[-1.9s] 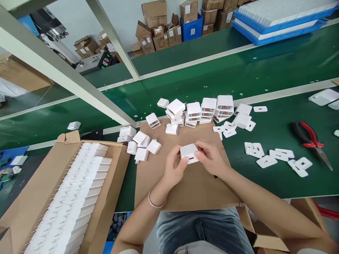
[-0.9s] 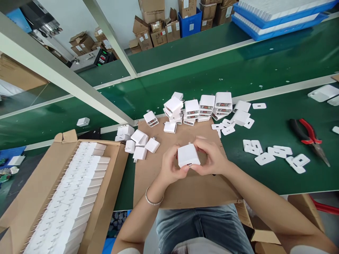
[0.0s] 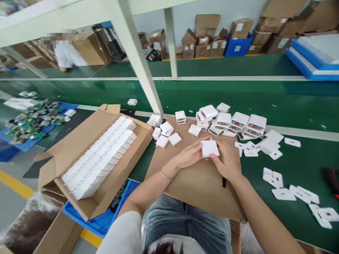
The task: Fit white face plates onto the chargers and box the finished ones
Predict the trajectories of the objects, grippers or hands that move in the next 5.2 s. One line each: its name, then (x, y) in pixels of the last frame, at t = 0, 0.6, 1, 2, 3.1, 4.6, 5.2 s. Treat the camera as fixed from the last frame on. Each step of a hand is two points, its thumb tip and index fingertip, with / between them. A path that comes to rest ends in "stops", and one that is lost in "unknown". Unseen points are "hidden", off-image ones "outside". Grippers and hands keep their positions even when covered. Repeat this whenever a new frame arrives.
white charger: (210, 148) (134, 127) (131, 129) hidden hidden hidden hidden
white charger: (209, 111) (209, 111) (209, 111) (209, 111) hidden (200, 145) (198, 145)
white face plate: hidden hidden hidden hidden (269, 147) (242, 145) (235, 142)
left hand: (204, 143)/(213, 138) (139, 128)/(135, 122) (136, 130)/(130, 127) (210, 126)/(197, 104) (209, 151)/(211, 136) (196, 134)/(202, 137) (197, 136)/(201, 137)
right hand: (209, 153)/(207, 144) (206, 153)/(205, 144) (210, 149)/(209, 147) (227, 142)/(226, 145) (264, 148)/(268, 144) (241, 148)/(242, 145) (237, 142)/(236, 142)

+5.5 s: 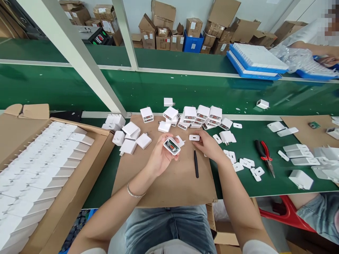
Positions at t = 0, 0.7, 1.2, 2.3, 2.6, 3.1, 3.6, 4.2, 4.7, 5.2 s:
white charger: (172, 146) (174, 141) (176, 144) (182, 140) (183, 142) (180, 142) (180, 143) (180, 143) (176, 144) (178, 146)
white face plate: (194, 138) (179, 144) (176, 146) (182, 148) (183, 149) (181, 148) (180, 148) (181, 146) (177, 147) (178, 148)
open white charger: (168, 102) (168, 102) (168, 102) (168, 102) (168, 102) (168, 102) (168, 102) (168, 102) (232, 104) (235, 109)
left hand: (168, 136)/(171, 138) (173, 140)/(175, 138) (176, 143)/(176, 139) (181, 147)/(178, 134) (182, 149)/(178, 136) (181, 146)/(176, 138) (181, 144)/(175, 140) (177, 140)/(176, 140) (174, 139)/(174, 141) (176, 142)/(175, 143)
right hand: (195, 142)/(193, 135) (181, 148)/(178, 137) (176, 154)/(178, 133) (183, 149)/(184, 135) (183, 150)/(185, 137) (182, 147)/(182, 139) (181, 145)/(182, 140) (221, 123)/(216, 121) (228, 105)/(232, 104) (236, 109)/(241, 107)

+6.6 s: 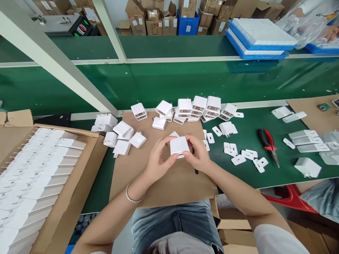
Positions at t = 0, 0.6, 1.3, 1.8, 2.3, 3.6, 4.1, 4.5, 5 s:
white charger: (179, 146) (177, 144) (181, 145) (180, 141) (182, 148) (184, 156) stops
left hand: (178, 154)/(177, 139) (175, 145)/(176, 141) (177, 155)/(176, 133) (177, 149)/(176, 132) (180, 160)/(178, 138) (185, 171)/(178, 145) (185, 173)/(179, 143) (186, 175)/(178, 148) (185, 169)/(176, 148)
right hand: (182, 151)/(181, 144) (180, 144)/(181, 147) (179, 154)/(181, 140) (177, 150)/(183, 139) (184, 160)/(186, 144) (182, 170)/(184, 148) (186, 173)/(185, 148) (186, 176)/(185, 152) (186, 167)/(185, 154)

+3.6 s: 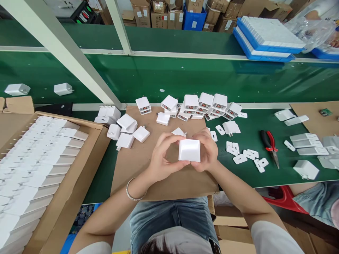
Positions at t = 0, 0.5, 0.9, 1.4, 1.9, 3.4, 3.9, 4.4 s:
white charger: (190, 150) (191, 150) (191, 153) (189, 152) (187, 140) (174, 138) (165, 126) hidden
left hand: (191, 165)/(185, 139) (190, 167)/(185, 138) (192, 169)/(185, 142) (191, 163)/(182, 143) (188, 150)/(188, 137) (176, 148)/(177, 127) (169, 134)/(163, 123) (171, 129)/(169, 131)
right hand: (188, 165)/(190, 142) (192, 167)/(191, 143) (192, 170)/(191, 147) (193, 161)/(191, 149) (186, 148)/(189, 133) (175, 143)/(175, 130) (180, 141)/(181, 129) (213, 134)/(216, 131)

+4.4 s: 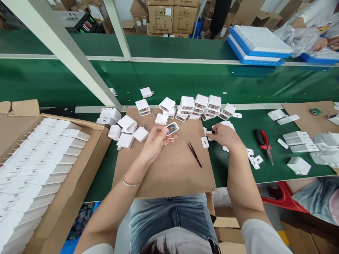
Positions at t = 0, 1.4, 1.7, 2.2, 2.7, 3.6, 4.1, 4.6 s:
white charger: (172, 128) (174, 134) (174, 133) (177, 137) (177, 136) (181, 136) stops
white face plate: (210, 135) (191, 134) (191, 128) (179, 139) (178, 139) (182, 144) stops
left hand: (168, 127)/(167, 130) (165, 128)/(177, 125) (164, 127)/(177, 126) (179, 137)/(181, 130) (177, 138)/(181, 129) (180, 144)/(176, 131) (181, 144)/(176, 133) (184, 148)/(181, 134)
right hand: (209, 134)/(213, 131) (191, 137)/(189, 133) (191, 133)/(192, 128) (179, 144)/(176, 136) (178, 143)/(178, 131) (182, 145)/(186, 134) (183, 144)/(182, 133) (183, 145)/(183, 130)

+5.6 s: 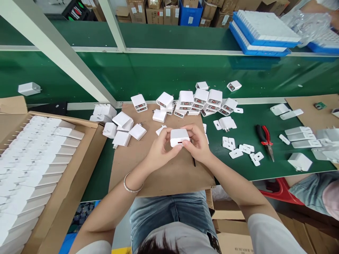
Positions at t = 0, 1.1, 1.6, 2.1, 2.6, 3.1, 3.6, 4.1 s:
white charger: (180, 137) (171, 136) (176, 139) (177, 138) (179, 141) (180, 141) (180, 140) (182, 138)
white face plate: (180, 142) (171, 140) (178, 143) (178, 144) (180, 149) (181, 148) (181, 146) (182, 142)
open white charger: (202, 86) (214, 86) (231, 93) (235, 99) stops
left hand: (183, 145)/(178, 135) (173, 138)/(170, 136) (179, 144)/(174, 140) (179, 144)/(174, 137) (179, 148)/(177, 138) (178, 146)/(178, 139) (179, 141)/(177, 140) (180, 139)/(180, 140)
right hand: (181, 141)/(181, 133) (212, 84)/(219, 76) (226, 97)/(225, 89) (190, 134)/(189, 122) (182, 149)/(179, 135) (182, 147)/(180, 136) (183, 140)/(180, 138) (183, 138)/(182, 136)

